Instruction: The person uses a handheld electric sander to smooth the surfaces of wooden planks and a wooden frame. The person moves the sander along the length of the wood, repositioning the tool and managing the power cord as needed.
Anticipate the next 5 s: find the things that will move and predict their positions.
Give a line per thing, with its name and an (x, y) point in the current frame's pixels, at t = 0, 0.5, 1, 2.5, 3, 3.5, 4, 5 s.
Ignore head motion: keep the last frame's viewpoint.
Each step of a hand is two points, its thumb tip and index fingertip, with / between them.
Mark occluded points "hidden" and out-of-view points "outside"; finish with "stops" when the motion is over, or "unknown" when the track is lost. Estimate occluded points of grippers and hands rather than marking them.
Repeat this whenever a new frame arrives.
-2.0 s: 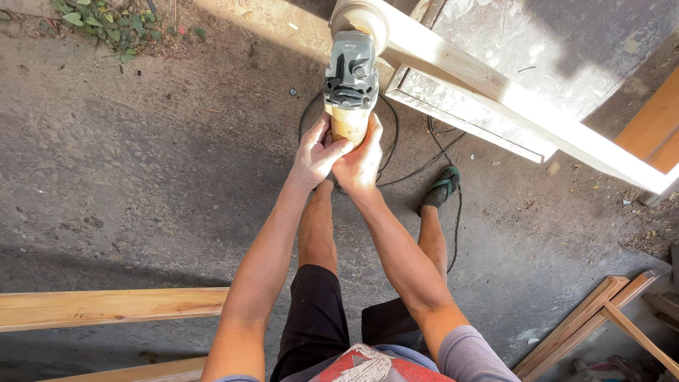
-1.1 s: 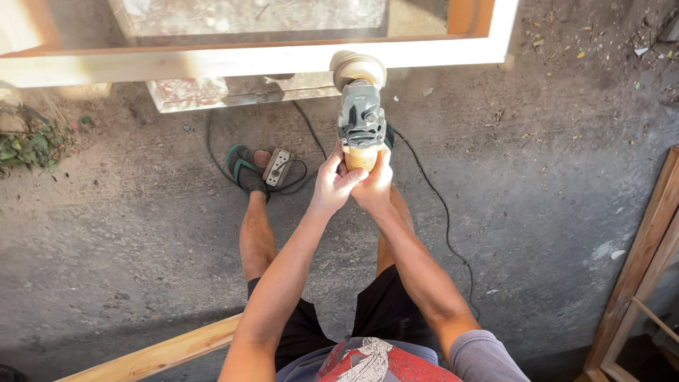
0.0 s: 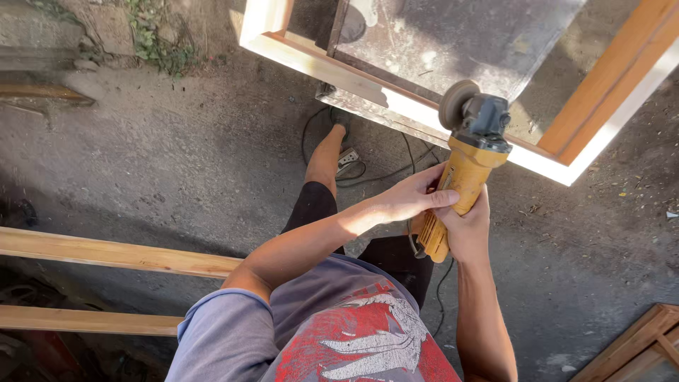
yellow electric sander: (467, 164) (317, 72) (299, 47) (550, 180) (537, 175) (561, 191) (554, 184) (442, 332)
left hand: (453, 200)/(465, 177) (319, 80)/(347, 89) (291, 51)/(324, 62) (541, 182)/(551, 202) (523, 179)/(524, 181) (539, 188)/(536, 197) (540, 186)/(538, 189) outside/(429, 381)
right hand: (437, 202)/(453, 180) (290, 78)/(307, 79) (278, 56)/(301, 62) (539, 182)/(530, 182) (533, 197)/(537, 199) (576, 210)/(570, 214) (563, 204)/(560, 208) (421, 356)/(419, 332)

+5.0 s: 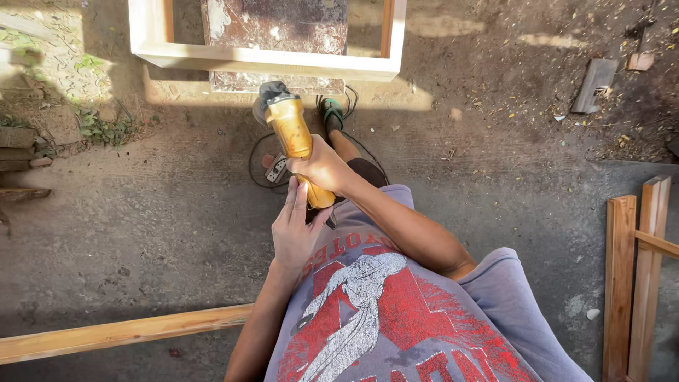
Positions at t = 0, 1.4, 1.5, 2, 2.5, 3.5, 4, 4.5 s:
yellow electric sander: (293, 136) (633, 273) (639, 280) (663, 334) outside outside outside outside
black power cord: (253, 164) (422, 334) (411, 329) (362, 365) outside (565, 133) outside outside
white power strip: (277, 169) (277, 169) (277, 169) (277, 169) (277, 169) (477, 137) (584, 18) outside
left hand: (330, 207)/(301, 182) (306, 337)/(303, 339) (281, 347)/(280, 348) outside outside outside outside outside
right hand: (289, 165)/(289, 157) (641, 275)/(616, 260) (651, 282)/(625, 265) outside/(644, 314) outside outside outside outside

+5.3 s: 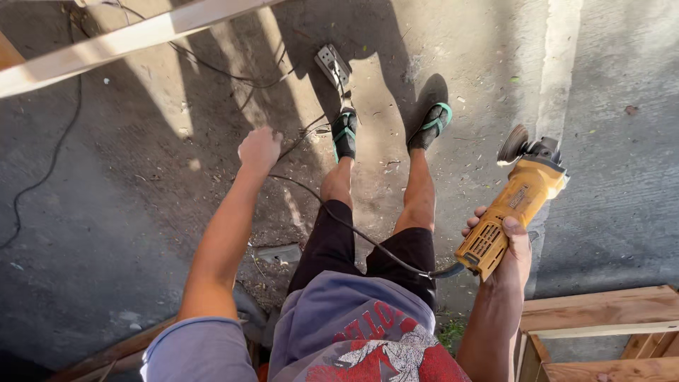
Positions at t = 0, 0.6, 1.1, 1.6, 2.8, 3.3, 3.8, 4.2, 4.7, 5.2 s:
yellow electric sander: (515, 207) (484, 109) (516, 95) (463, 35) (268, 50) (373, 12) outside outside outside outside
black power cord: (324, 204) (283, 145) stops
left hand: (279, 136)/(269, 139) (328, 70)/(330, 79) (434, 135)/(433, 128) (458, 149)/(458, 129) (294, 88)/(268, 81) (389, 50)/(363, 41) (533, 14)/outside (509, 23)/(468, 14) outside outside
right hand: (513, 219)/(496, 205) (480, 122)/(470, 128) (506, 119)/(495, 112) (442, 88)/(453, 60) (271, 87)/(285, 57) (371, 70)/(390, 29) (500, 25)/(522, 2) (496, 30)/outside (508, 17)/outside outside

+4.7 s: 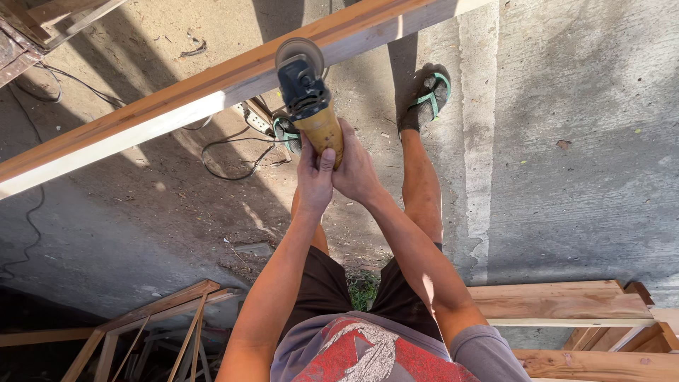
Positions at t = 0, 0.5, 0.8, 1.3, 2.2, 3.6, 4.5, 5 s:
yellow electric sander: (310, 109) (417, 87) (364, 94) (479, 51) (427, 72) outside outside outside
left hand: (331, 148)/(311, 121) (417, 132)/(390, 96) (387, 135)/(362, 109) (477, 105)/(443, 71) (434, 121)/(404, 89) outside (671, 52)/(605, 21) outside
right hand: (322, 157)/(340, 114) (395, 130)/(423, 98) (372, 143)/(398, 101) (477, 98)/(492, 73) (412, 128)/(444, 90) outside (623, 69)/(662, 9) outside

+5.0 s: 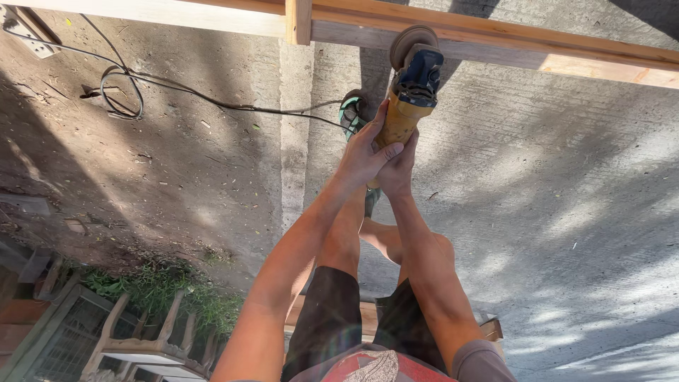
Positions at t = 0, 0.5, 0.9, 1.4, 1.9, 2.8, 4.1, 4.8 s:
yellow electric sander: (410, 95) (384, 84) (506, 101) (488, 97) (360, 80) (557, 104) (659, 123) (637, 110)
left hand: (402, 150)/(382, 101) (391, 137)/(363, 100) (502, 149)/(480, 106) (484, 147)/(462, 103) (377, 132)/(341, 97) (549, 148)/(532, 107) (649, 155)/(646, 114) (625, 150)/(616, 109)
right hand: (372, 142)/(402, 116) (367, 137)/(401, 103) (471, 147)/(495, 123) (452, 144)/(478, 118) (350, 144)/(371, 102) (521, 144)/(546, 126) (637, 143)/(638, 133) (607, 141)/(618, 128)

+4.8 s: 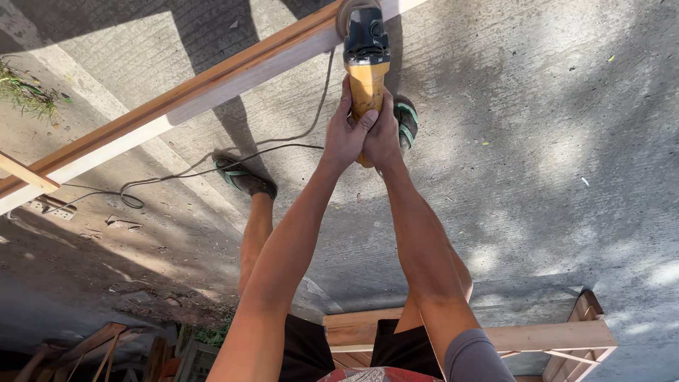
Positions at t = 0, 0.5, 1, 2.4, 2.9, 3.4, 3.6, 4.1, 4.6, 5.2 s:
yellow electric sander: (366, 66) (226, 142) (117, 283) outside outside outside outside outside outside outside
left hand: (376, 112)/(347, 76) (245, 179)/(216, 151) (148, 308)/(137, 278) outside outside outside outside outside outside outside
right hand: (357, 112)/(377, 86) (229, 181)/(238, 157) (127, 323)/(121, 297) outside outside outside outside outside outside outside

